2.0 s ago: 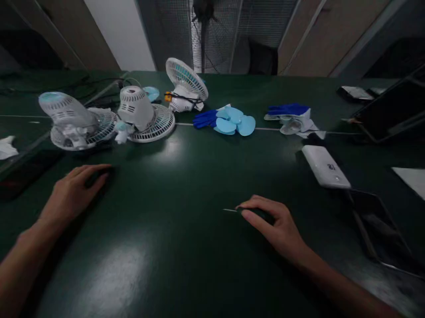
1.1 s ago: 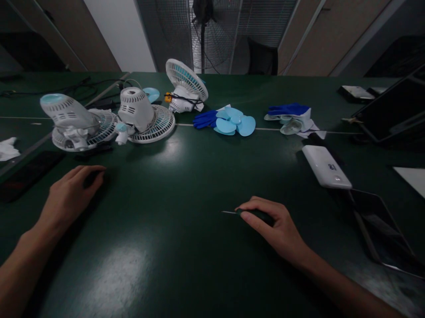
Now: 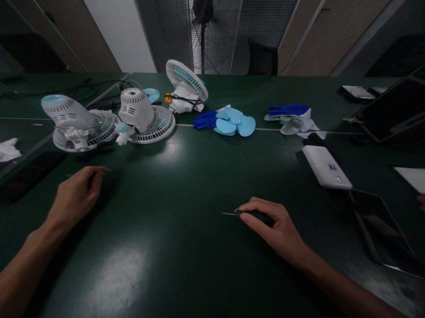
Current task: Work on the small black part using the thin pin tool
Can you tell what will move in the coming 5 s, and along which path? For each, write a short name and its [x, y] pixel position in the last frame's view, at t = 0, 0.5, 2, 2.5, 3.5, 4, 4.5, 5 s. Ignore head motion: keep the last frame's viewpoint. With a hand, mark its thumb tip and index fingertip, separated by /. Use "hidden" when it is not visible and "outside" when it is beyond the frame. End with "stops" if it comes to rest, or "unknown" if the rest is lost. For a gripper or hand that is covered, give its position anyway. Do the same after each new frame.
small black part with green circuit board: [98, 177] [99, 175] [105, 177] [113, 176] stops
left hand: [104, 178]/[107, 172] [99, 178]/[110, 167] [112, 184]/[112, 167] [112, 185]/[119, 168] [99, 185]/[107, 172] [98, 185]/[101, 177] [92, 179]/[92, 171] [95, 179]/[91, 170]

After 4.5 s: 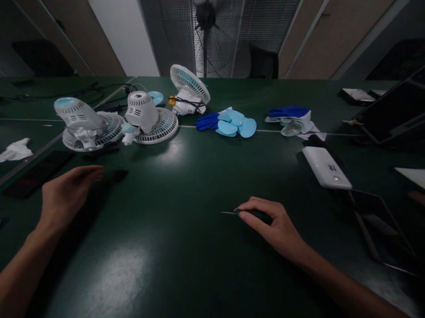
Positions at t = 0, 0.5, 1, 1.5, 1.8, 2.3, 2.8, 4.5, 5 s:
small black part with green circuit board: [120, 176] [120, 176] [120, 176] [122, 174] [124, 174] [122, 173] [103, 173] hidden [94, 173]
left hand: [100, 177]/[99, 169] [102, 176]/[99, 168] [118, 171]/[114, 167] [121, 173]/[117, 169] [125, 175]/[121, 169] [123, 179]/[125, 170] [100, 180]/[103, 172] unknown

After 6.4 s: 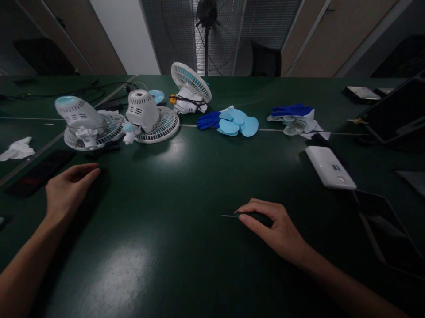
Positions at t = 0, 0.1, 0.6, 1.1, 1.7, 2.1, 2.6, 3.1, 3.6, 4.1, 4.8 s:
thin screwdriver with dark green handle: [253, 217] [253, 217] [253, 217] [253, 217] [253, 221] [248, 226] [247, 227] [249, 227] [248, 228] [249, 224] [246, 228]
small black part with green circuit board: [99, 171] [99, 171] [100, 172] [106, 172] [202, 226] [205, 226] stops
left hand: [102, 172]/[96, 166] [102, 172]/[96, 166] [100, 173]/[97, 168] [111, 174]/[107, 169] [208, 231]/[216, 225] [204, 233]/[216, 219] stops
right hand: [241, 216]/[236, 216] [241, 216]/[236, 215] [241, 217]/[235, 216] [242, 217]/[236, 217] [240, 219]/[235, 221] [238, 227]/[232, 225] [236, 230]/[231, 226] [238, 229]/[232, 225] [237, 231]/[232, 226] [238, 225]/[233, 223] [236, 231]/[230, 227]

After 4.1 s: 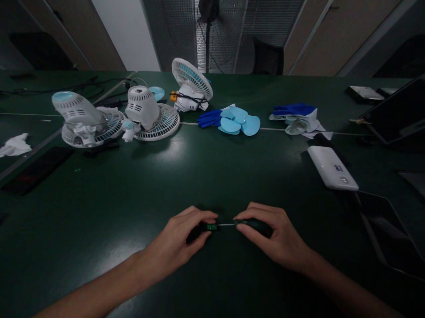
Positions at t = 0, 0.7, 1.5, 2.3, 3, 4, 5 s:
thin screwdriver with dark green handle: [251, 225] [248, 228] [247, 235] [246, 233] [246, 233] [249, 225] [241, 225]
small black part with green circuit board: [207, 228] [207, 227] [205, 231] [91, 169] [94, 167] [203, 221] [202, 224]
left hand: [207, 234]/[218, 220] [206, 234]/[219, 220] [208, 236]/[219, 232] [88, 174]/[83, 167] [91, 173]/[86, 166] [202, 227]/[212, 216] [204, 229]/[209, 223]
right hand: [240, 226]/[234, 224] [238, 232]/[231, 227] [236, 239]/[229, 231] [238, 237]/[230, 231] [237, 236]/[231, 231] [239, 226]/[234, 223] [233, 227]/[225, 218]

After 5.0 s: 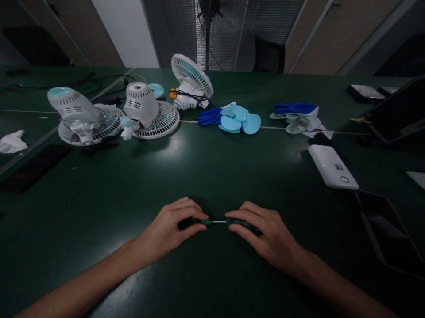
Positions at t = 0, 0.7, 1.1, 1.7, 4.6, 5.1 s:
thin screwdriver with dark green handle: [241, 224] [240, 224] [235, 229] [230, 233] [242, 226] [241, 226]
small black part with green circuit board: [202, 223] [202, 223] [202, 225] [200, 227] hidden [75, 172]
left hand: [204, 228]/[209, 222] [205, 228]/[209, 223] [206, 233]/[209, 225] [209, 230]/[206, 230] unknown
right hand: [234, 226]/[225, 217] [233, 225]/[223, 219] [225, 232]/[223, 224] [220, 232]/[221, 235] [232, 223]/[228, 222] [232, 222]/[229, 222]

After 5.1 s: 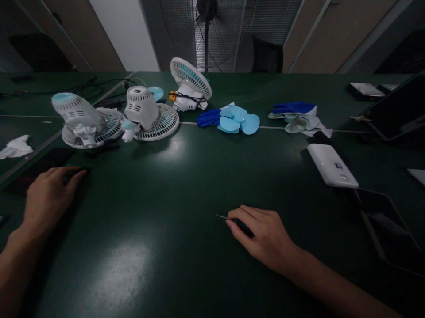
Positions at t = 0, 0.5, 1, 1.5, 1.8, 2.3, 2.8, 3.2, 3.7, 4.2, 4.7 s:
small black part with green circuit board: [78, 174] [79, 174] [93, 174] [94, 172] [94, 172] [94, 172] [94, 172] [94, 172] [95, 171] stops
left hand: [87, 174]/[81, 171] [84, 175]/[74, 169] [94, 179]/[92, 171] [77, 183]/[84, 172] [74, 182]/[77, 171] [70, 177]/[69, 171] [89, 177]/[84, 168] [94, 175]/[87, 166] [93, 171]/[89, 165] [94, 170]/[88, 166] [102, 172]/[99, 166]

